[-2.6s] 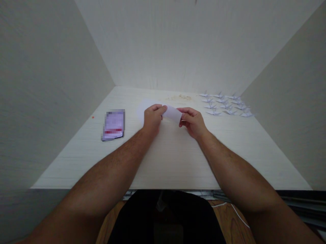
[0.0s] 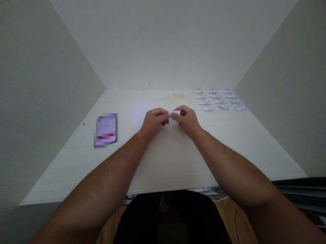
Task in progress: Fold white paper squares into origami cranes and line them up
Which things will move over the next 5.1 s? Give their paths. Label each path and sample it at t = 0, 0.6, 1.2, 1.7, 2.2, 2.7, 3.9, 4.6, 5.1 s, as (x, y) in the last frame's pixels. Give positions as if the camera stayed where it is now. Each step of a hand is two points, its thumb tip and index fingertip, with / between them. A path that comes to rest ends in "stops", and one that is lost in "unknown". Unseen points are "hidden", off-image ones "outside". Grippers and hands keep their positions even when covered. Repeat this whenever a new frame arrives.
folded white paper square: (174, 117) (174, 117) (174, 118) (174, 117) (170, 117) (169, 116) (167, 113) (170, 117) (169, 122)
left hand: (170, 115)/(169, 117) (170, 116)/(169, 118) (170, 116)/(168, 117) (169, 115)/(168, 117) (165, 112)/(165, 115) (165, 111)/(165, 115) (160, 110)/(161, 111) (168, 112)/(168, 109) (172, 117)/(170, 117)
right hand: (170, 114)/(174, 113) (170, 114)/(174, 113) (170, 114)/(174, 114) (170, 115)/(175, 114) (170, 113)/(176, 115) (171, 112)/(175, 116) (169, 117)/(171, 122) (174, 115)/(175, 120) (171, 118)/(174, 124)

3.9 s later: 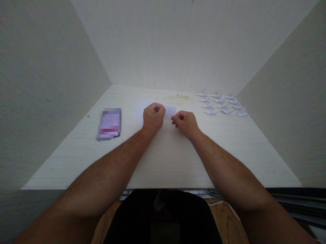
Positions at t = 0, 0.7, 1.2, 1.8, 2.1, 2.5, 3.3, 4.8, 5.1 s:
folded white paper square: (170, 113) (172, 117) (171, 121) (171, 121) (171, 123) (171, 122) (171, 122) (168, 117) (169, 118)
left hand: (163, 109)/(164, 111) (171, 112)/(171, 109) (174, 117)/(172, 117) (172, 115)/(173, 116) (174, 115)/(172, 117) (173, 116)/(171, 117) (172, 115)/(171, 117) (160, 103)/(164, 111) (151, 109)/(144, 98)

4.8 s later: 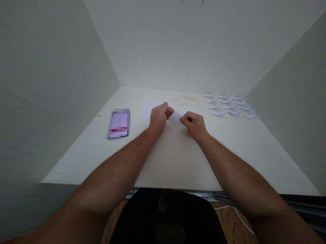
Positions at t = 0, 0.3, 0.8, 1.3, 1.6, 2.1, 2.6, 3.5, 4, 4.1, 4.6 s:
left hand: (168, 103)/(172, 112) (159, 109)/(152, 99) (160, 105)/(156, 94) (177, 116)/(175, 116) (178, 113)/(180, 111) (179, 112)/(179, 111) (177, 111)/(177, 110) (177, 117)/(177, 118) (177, 117)/(176, 119) (177, 117)/(175, 119) (175, 117)/(173, 118)
right hand: (181, 119)/(185, 124) (181, 118)/(185, 124) (180, 119)/(184, 124) (184, 113)/(186, 119) (183, 112)/(186, 119) (180, 114)/(180, 116) (175, 119)/(176, 115) (183, 113)/(183, 120) (183, 113)/(185, 121) (183, 113)/(183, 120) (181, 118)/(177, 116)

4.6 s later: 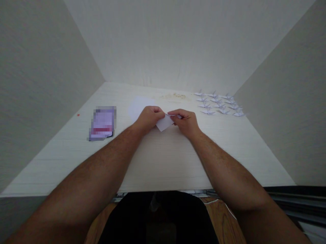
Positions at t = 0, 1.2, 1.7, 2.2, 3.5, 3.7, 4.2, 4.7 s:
folded white paper square: (165, 123) (164, 122) (165, 123) (165, 122) (166, 116) (166, 116) (167, 121) (167, 122)
left hand: (165, 116)/(163, 117) (167, 115)/(165, 115) (168, 115)/(166, 117) (168, 115)/(165, 117) (168, 117)/(166, 117) (167, 117)/(165, 116) (172, 120)/(168, 121) (172, 121)/(169, 123)
right hand: (171, 116)/(167, 114) (174, 120)/(169, 118) (172, 120)/(169, 118) (169, 121)/(171, 116) (169, 117)/(173, 120) stops

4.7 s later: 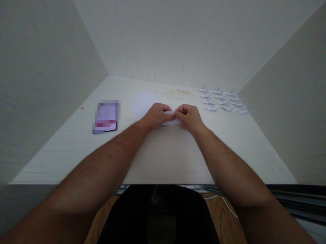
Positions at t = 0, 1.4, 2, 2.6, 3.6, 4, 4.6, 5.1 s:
folded white paper square: (171, 118) (169, 117) (171, 112) (177, 99) (177, 116) (176, 117) (171, 117) (173, 117)
left hand: (176, 117)/(172, 118) (176, 117)/(171, 116) (171, 110)/(168, 110) (171, 101)/(171, 106) (171, 114)/(171, 118) (170, 115)/(170, 118) (169, 112)/(167, 113) (173, 111)/(169, 113)
right hand: (175, 114)/(176, 115) (173, 112)/(180, 119) (176, 115)/(177, 111) (177, 109)/(180, 111) (177, 110)/(177, 112) (177, 110)/(176, 111) (177, 114)/(174, 113) (177, 114)/(173, 106)

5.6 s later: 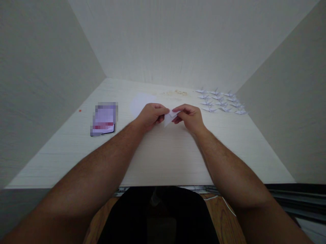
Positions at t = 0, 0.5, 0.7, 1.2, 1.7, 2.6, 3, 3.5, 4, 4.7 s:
folded white paper square: (171, 117) (171, 116) (171, 115) (171, 109) (172, 116) (169, 118) (169, 118) (170, 116) (170, 117) (171, 113)
left hand: (170, 111)/(167, 113) (171, 110)/(167, 114) (171, 109)/(166, 114) (171, 110)/(168, 110) (172, 112)/(170, 115) (170, 112)/(172, 110) (170, 113)/(171, 110) (169, 113)/(171, 108) (169, 113)/(171, 108) (171, 112)/(166, 114)
right hand: (176, 112)/(173, 111) (172, 112)/(172, 108) (173, 112)/(172, 107) (175, 113)/(174, 103) (175, 109)/(174, 109) (175, 115)/(172, 113) (175, 116)/(173, 114) (173, 113)/(173, 111) (172, 116)/(175, 117) (173, 111)/(175, 115)

